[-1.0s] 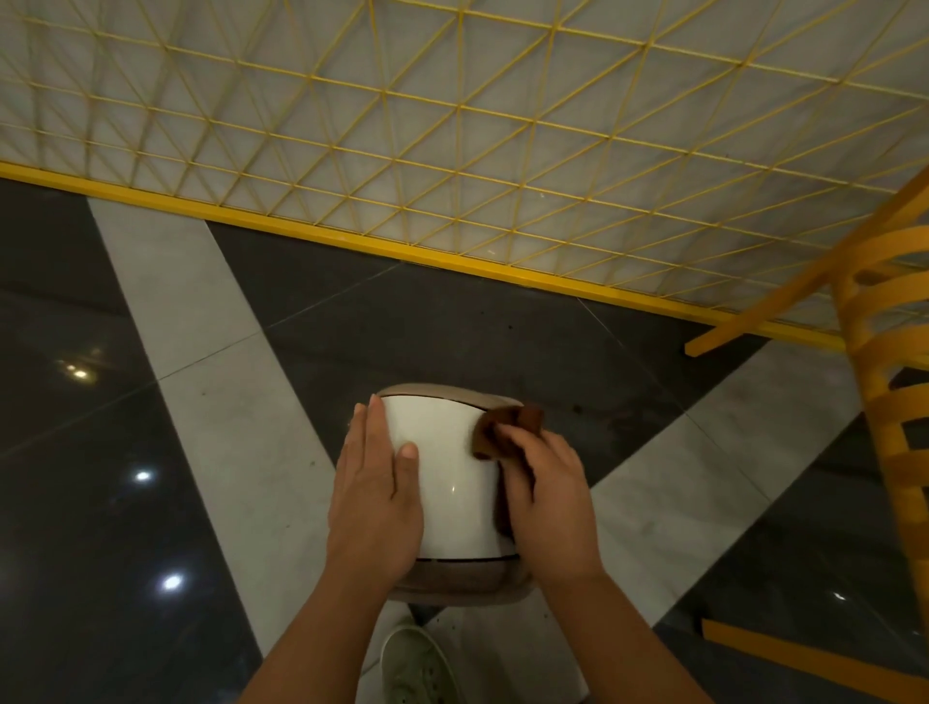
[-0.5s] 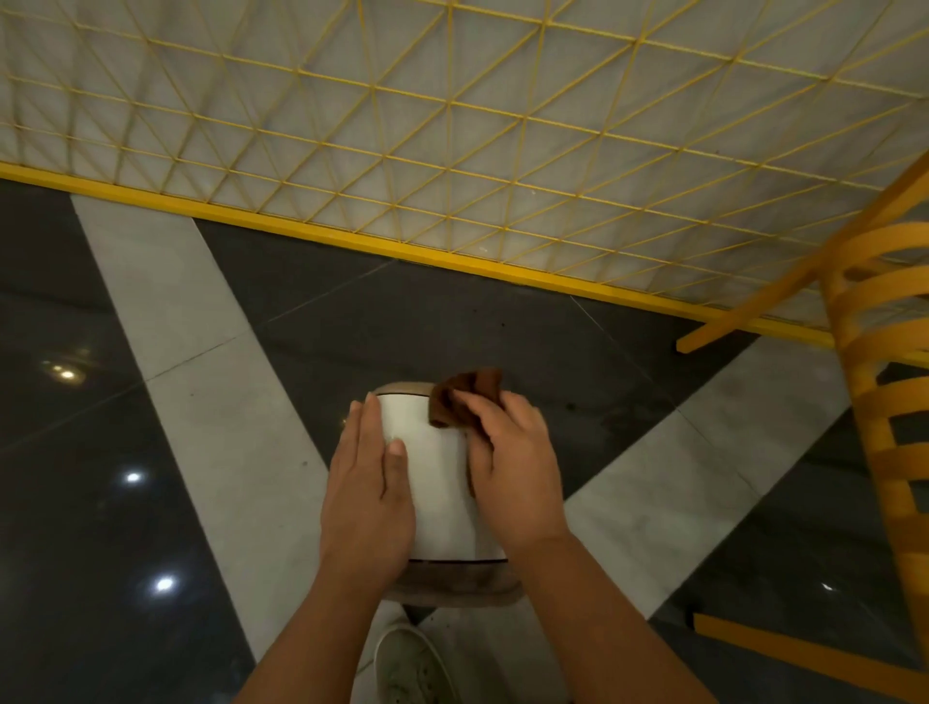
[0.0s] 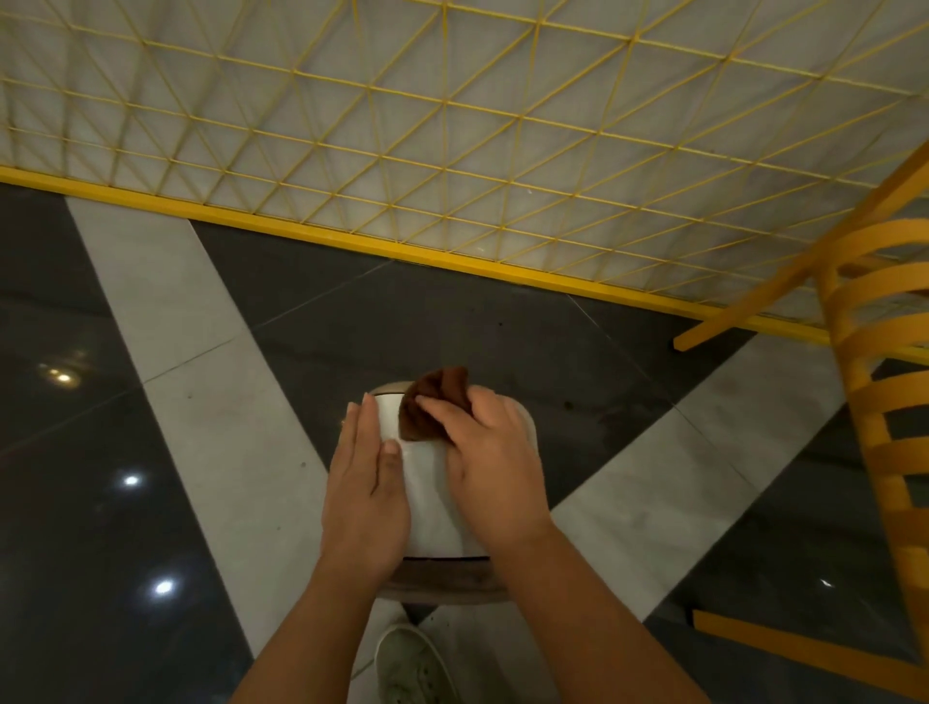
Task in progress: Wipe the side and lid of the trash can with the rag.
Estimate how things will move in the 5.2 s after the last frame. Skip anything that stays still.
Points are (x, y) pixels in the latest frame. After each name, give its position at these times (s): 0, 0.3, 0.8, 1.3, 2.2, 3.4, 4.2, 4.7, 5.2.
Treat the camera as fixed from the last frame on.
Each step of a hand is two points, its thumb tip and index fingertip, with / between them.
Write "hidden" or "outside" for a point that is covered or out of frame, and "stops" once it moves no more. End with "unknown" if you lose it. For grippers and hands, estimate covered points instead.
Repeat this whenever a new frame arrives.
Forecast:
brown rag: (433, 402) (512, 467) (539, 551) (596, 498) (510, 571) (574, 392) (613, 511) (494, 351) (502, 354)
small trash can with white swing lid: (431, 491) (438, 487) (478, 474) (465, 484) (475, 469) (488, 460) (471, 465) (456, 462) (469, 460)
left hand: (388, 434)/(364, 389) (392, 432)/(362, 391) (454, 404)/(416, 349) (457, 448)/(412, 380) (456, 416)/(434, 364) (458, 384)/(448, 353) (406, 376)/(369, 329) (472, 468)/(383, 374) (484, 464)/(410, 367)
right hand: (453, 432)/(429, 397) (513, 500)/(501, 455) (548, 601)/(533, 538) (588, 497)/(593, 453) (505, 599)/(488, 556) (570, 410)/(569, 378) (614, 483)/(605, 467) (502, 364)/(494, 341) (522, 373)/(497, 343)

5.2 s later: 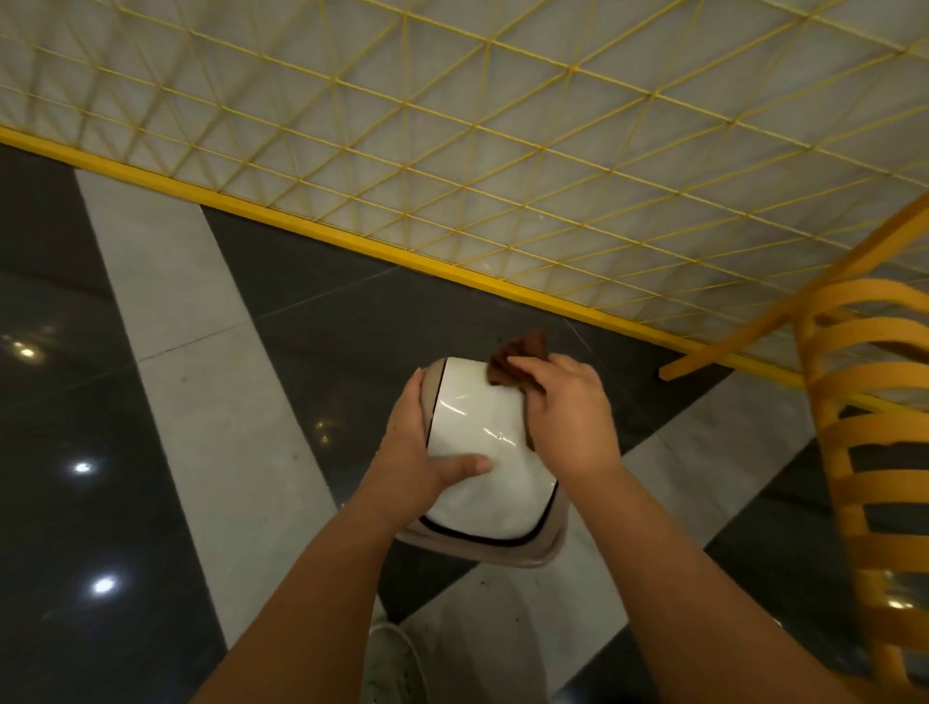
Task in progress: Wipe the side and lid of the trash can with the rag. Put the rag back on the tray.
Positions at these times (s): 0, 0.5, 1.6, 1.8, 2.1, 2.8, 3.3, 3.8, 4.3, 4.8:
brown rag: (517, 361) (595, 507) (612, 584) (582, 616) (646, 609) (674, 561) outside outside outside outside
small trash can with white swing lid: (480, 457) (512, 456) (526, 473) (522, 470) (508, 449) stops
left hand: (494, 462)/(426, 366) (516, 441)/(457, 367) (485, 404)/(459, 379) (480, 403)/(450, 380) (454, 421)/(424, 400) (636, 512)/(632, 492) (696, 497)/(671, 490) outside outside outside
right hand: (534, 380)/(512, 351) (600, 494)/(588, 476) (609, 589)/(599, 554) (587, 616)/(563, 583) (664, 557)/(636, 547) (738, 527)/(707, 511) outside outside outside outside

